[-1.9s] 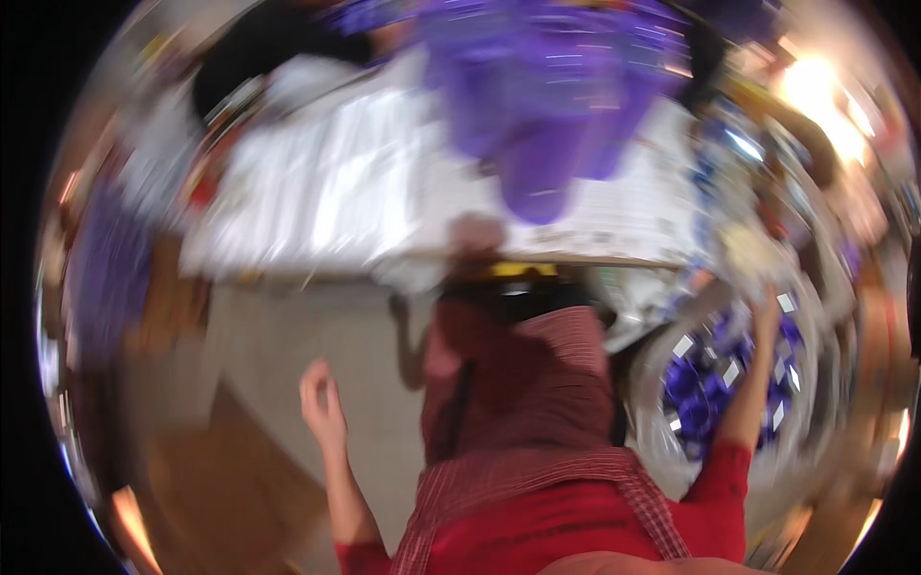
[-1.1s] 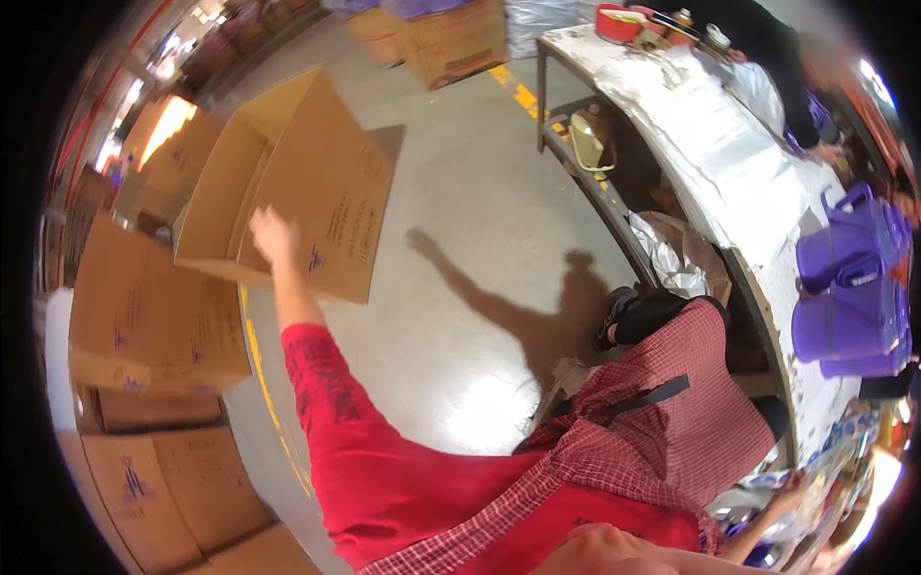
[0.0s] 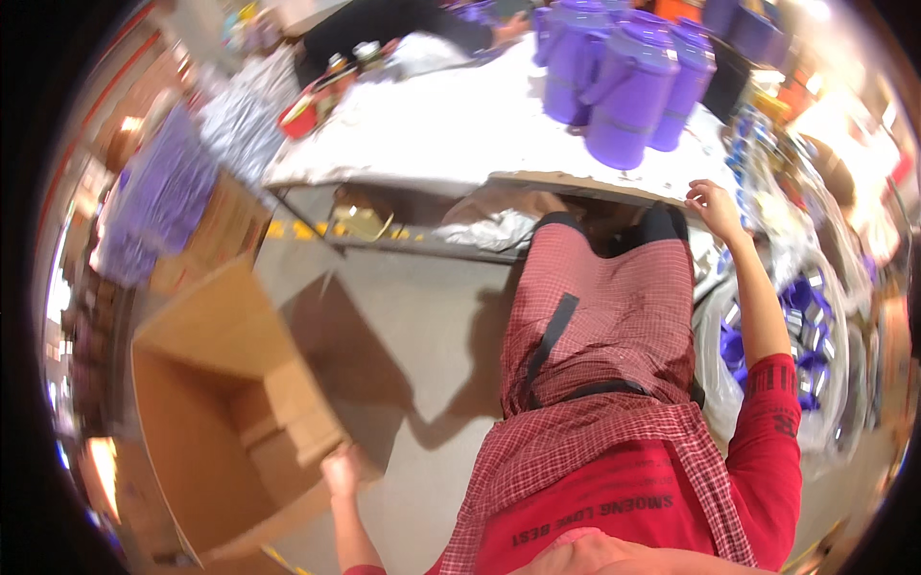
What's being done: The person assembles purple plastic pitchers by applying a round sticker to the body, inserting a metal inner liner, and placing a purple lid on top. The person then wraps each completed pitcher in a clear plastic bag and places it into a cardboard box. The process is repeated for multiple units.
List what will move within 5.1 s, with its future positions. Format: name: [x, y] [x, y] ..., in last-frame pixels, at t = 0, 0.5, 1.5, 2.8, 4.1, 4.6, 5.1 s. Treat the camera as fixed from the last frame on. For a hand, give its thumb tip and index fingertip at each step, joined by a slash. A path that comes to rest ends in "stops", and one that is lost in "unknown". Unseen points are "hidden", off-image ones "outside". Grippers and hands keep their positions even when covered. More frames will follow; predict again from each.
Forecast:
open cardboard box: [242, 410] [346, 335] [376, 289] stops
purple plastic pitcher: [629, 93] [629, 93] [626, 231] [599, 240] [582, 256] stops
strip of round stickers: [740, 172] [740, 172] [740, 172] [734, 188] [726, 200] [714, 211] [724, 218]
left hand: [353, 451]/[350, 455] [401, 422]/[394, 410] [637, 136]/[633, 142] [606, 154]/[599, 160] [713, 255]/[718, 262] [701, 238]/[710, 248] [736, 201]/[729, 210]
right hand: [689, 204]/[691, 201] [605, 222]/[600, 215] [686, 171]/[684, 161] [754, 149]/[756, 147] [730, 175]/[738, 167] [733, 172]/[737, 164] [746, 233]/[761, 230]

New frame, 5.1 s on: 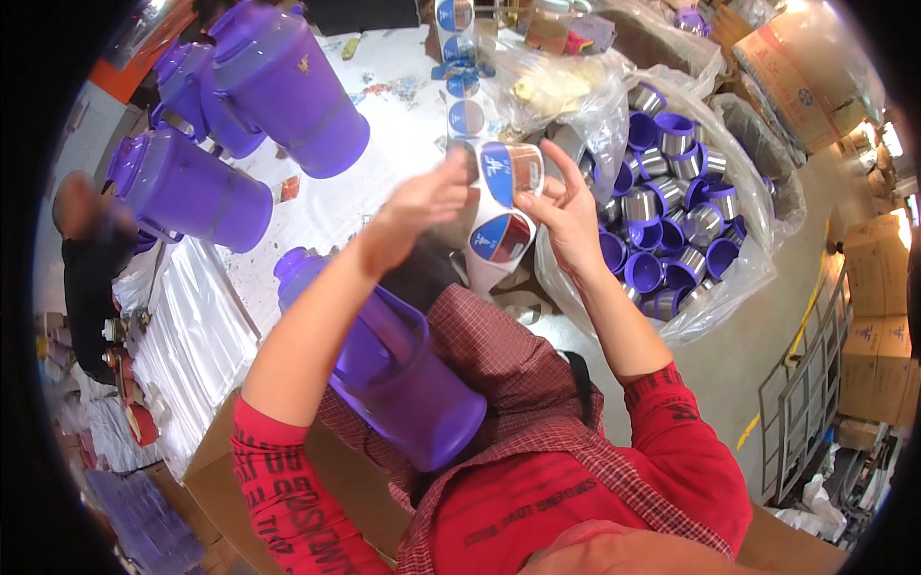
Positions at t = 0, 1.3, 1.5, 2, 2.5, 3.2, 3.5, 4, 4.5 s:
purple plastic pitcher: [381, 359] [386, 335] [400, 303] [381, 357] [381, 357] [381, 357] [382, 358] [395, 348] [392, 357]
strip of round stickers: [482, 165] [473, 122] stops
round blue and silver sticker: [511, 172] [539, 407] [508, 412] [505, 410] [434, 419] [431, 412] [431, 412] [434, 403] [454, 409]
left hand: [469, 174]/[473, 178] [466, 325]/[443, 298] [476, 288]/[464, 272] [420, 398]/[411, 378] [426, 434]/[390, 420] [423, 423]/[386, 415] [407, 422]/[382, 415] [298, 251]/[304, 248] [260, 291]/[273, 297]
right hand: [515, 202]/[537, 155] [539, 382]/[544, 373] [514, 381]/[506, 371] [513, 388]/[518, 386] [451, 407]/[459, 403] [447, 401]/[459, 397] [450, 386]/[454, 375] [508, 413]/[483, 374] [516, 372]/[495, 349]

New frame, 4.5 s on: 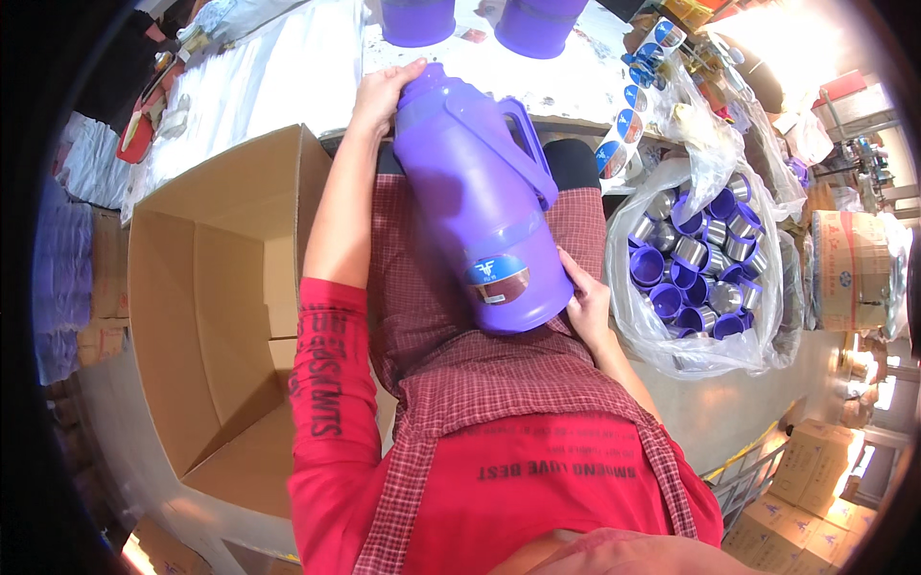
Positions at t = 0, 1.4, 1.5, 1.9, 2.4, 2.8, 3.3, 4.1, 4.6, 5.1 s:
purple plastic pitcher: [478, 198] [494, 195] [494, 195] [494, 195] [489, 183] [490, 166] [490, 166] [509, 195] [508, 212] [446, 213]
steel cup lid with purple rim: hidden [528, 45] [500, 52] [478, 68] [479, 77] [484, 69] [484, 69] [506, 72] [438, 74] [379, 82]
clear plastic bag: hidden hidden hidden hidden hidden [332, 77] [413, 56] [489, 152] [505, 172] [433, 198]
left hand: [423, 64]/[419, 81] [456, 35]/[466, 44] [458, 37]/[459, 40] [446, 48]/[451, 41] [385, 27]/[408, 35] [327, 51]/[333, 59] [400, 81]/[415, 77] [488, 356]/[503, 336] [556, 103]/[536, 47] [354, 201]/[355, 192]
right hand: [560, 288]/[562, 254] [561, 86]/[543, 37] [548, 81]/[529, 35] [521, 45]/[495, 35] [506, 64]/[497, 53] [524, 55]/[502, 60] [502, 86]/[494, 86] [539, 209]/[533, 173] [574, 250]/[570, 240] [531, 347]/[513, 332]

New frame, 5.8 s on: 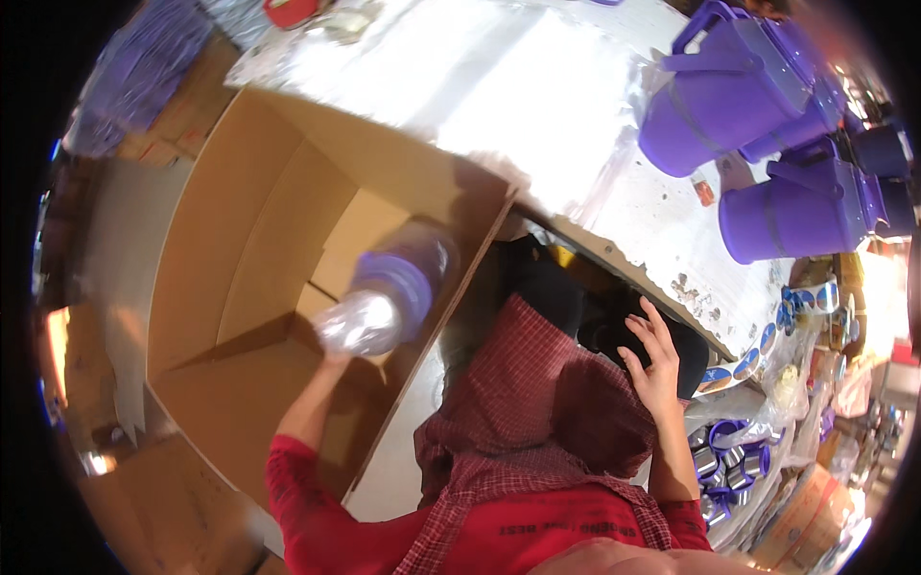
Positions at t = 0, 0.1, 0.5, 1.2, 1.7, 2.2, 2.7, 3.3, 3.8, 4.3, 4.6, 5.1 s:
purple plastic pitcher: [400, 280] [445, 257] [446, 257] hidden hidden hidden hidden hidden hidden hidden hidden hidden
purple plastic pitcher: [719, 98] [719, 98] [730, 94] [635, 412] [613, 366] [627, 370] stops
strip of round stickers: [767, 338] [767, 338] [767, 338] [767, 338] [737, 348] [771, 355] [771, 360] [760, 356] stops
round blue and silver sticker: hidden hidden hidden hidden [683, 389] [724, 403] [730, 404] [665, 519] [588, 451] [585, 436] stops
steel cup lid with purple rim: [371, 316] [421, 287] [436, 261] hidden hidden hidden hidden hidden hidden hidden hidden hidden
clear plastic bag: [386, 295] [430, 277] [436, 261] hidden hidden hidden hidden hidden [444, 315] stops
left hand: [365, 333]/[360, 325] [400, 303]/[397, 296] [424, 285]/[422, 258] [756, 355]/[746, 277] [721, 316]/[725, 280] [726, 399]/[734, 386] [741, 398]/[737, 393] [630, 449]/[638, 434] [568, 447]/[563, 403] [563, 429]/[550, 387] [567, 426]/[555, 386] [625, 316]/[613, 273]
right hand: [624, 350]/[632, 320] [638, 346]/[647, 316] [796, 73]/[827, 53] [763, 355]/[772, 340] [692, 394]/[703, 386] [735, 411]/[752, 408] [736, 415]/[747, 416] [672, 523]/[663, 517] [612, 461]/[617, 464] [610, 447]/[616, 454] [610, 448]/[616, 455] [571, 473]/[613, 440]

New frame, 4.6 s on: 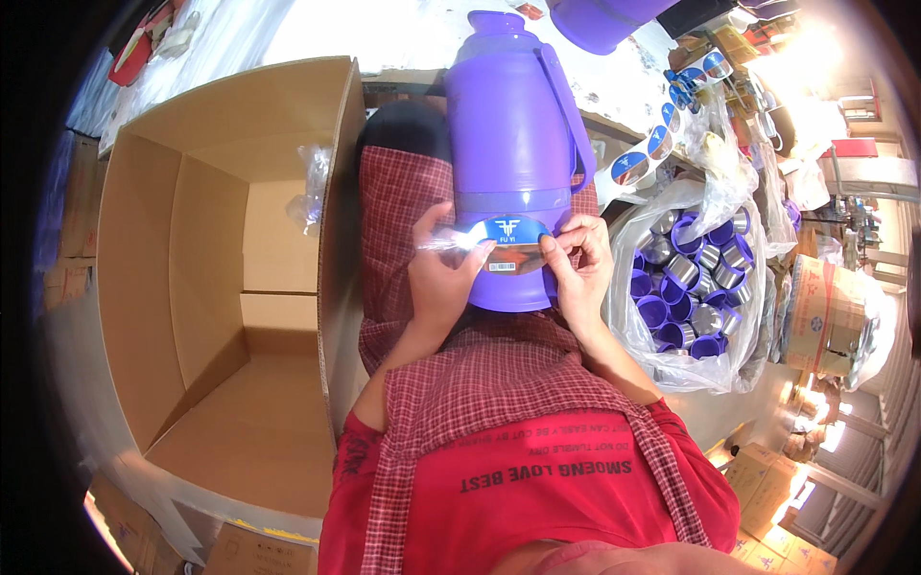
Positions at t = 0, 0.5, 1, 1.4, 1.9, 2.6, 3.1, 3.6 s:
purple plastic pitcher: [511, 158] [511, 158] [505, 175] [515, 179] [591, 116] [599, 94] [555, 114] [508, 176]
round blue and silver sticker: [509, 244] [510, 237] [514, 269] [549, 279] [662, 176] [660, 152] [576, 182] hidden
left hand: [485, 244]/[446, 206] [461, 93]/[431, 66] [498, 20]/[499, 29] [468, 14]/[476, 18] outside outside outside/[417, 3] [515, 41]/[518, 44]
right hand: [542, 244]/[554, 251] [519, 294]/[534, 228] [567, 292]/[583, 251] [585, 278]/[591, 246] [699, 229]/[670, 220] [713, 185]/[683, 181] [618, 251]/[617, 261] [620, 251]/[633, 226]

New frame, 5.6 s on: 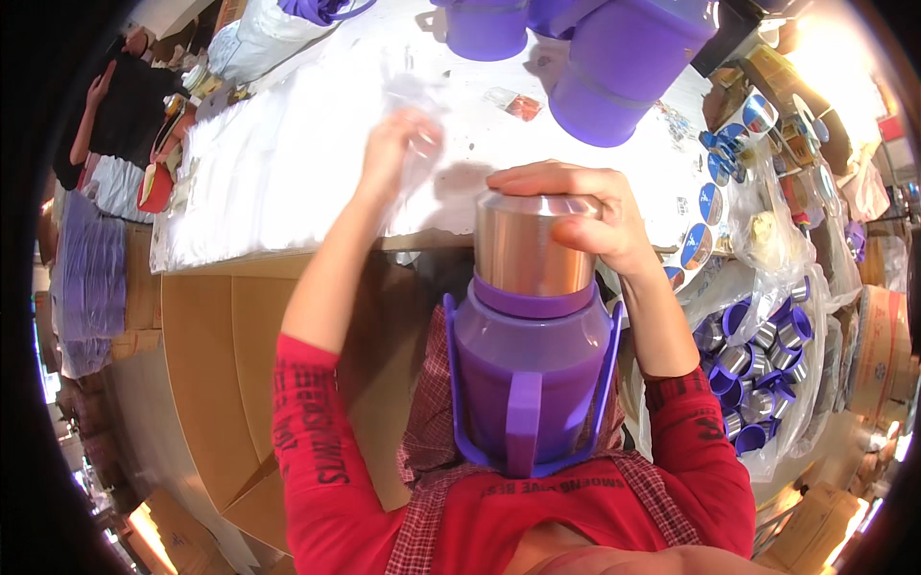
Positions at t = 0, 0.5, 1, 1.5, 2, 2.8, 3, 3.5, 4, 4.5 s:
steel cup lid with purple rim: [534, 252] [527, 249] [538, 234] [540, 253] [529, 209] [545, 247] [542, 232] [543, 225] [531, 228] [536, 222]
clear plastic bag: [403, 129] [489, 129] [494, 112] [495, 123] [478, 116] [501, 131] [499, 126] [502, 126] [469, 116] [505, 127]
left hand: [406, 116]/[422, 121] [450, 176]/[486, 185] [477, 168]/[499, 178] [478, 190]/[503, 198] [467, 172]/[484, 177] [498, 192]/[513, 198] [513, 206]/[505, 174] [535, 238]/[506, 178] [426, 150]/[444, 142] [496, 163]/[501, 162]
right hand: [549, 229]/[508, 189] [584, 241]/[549, 187] [594, 216]/[563, 174] [579, 247]/[565, 192] [570, 196]/[545, 173] [574, 216]/[570, 197] [564, 227]/[554, 183] [578, 236]/[567, 177] [547, 253]/[540, 170] [550, 160]/[541, 154]

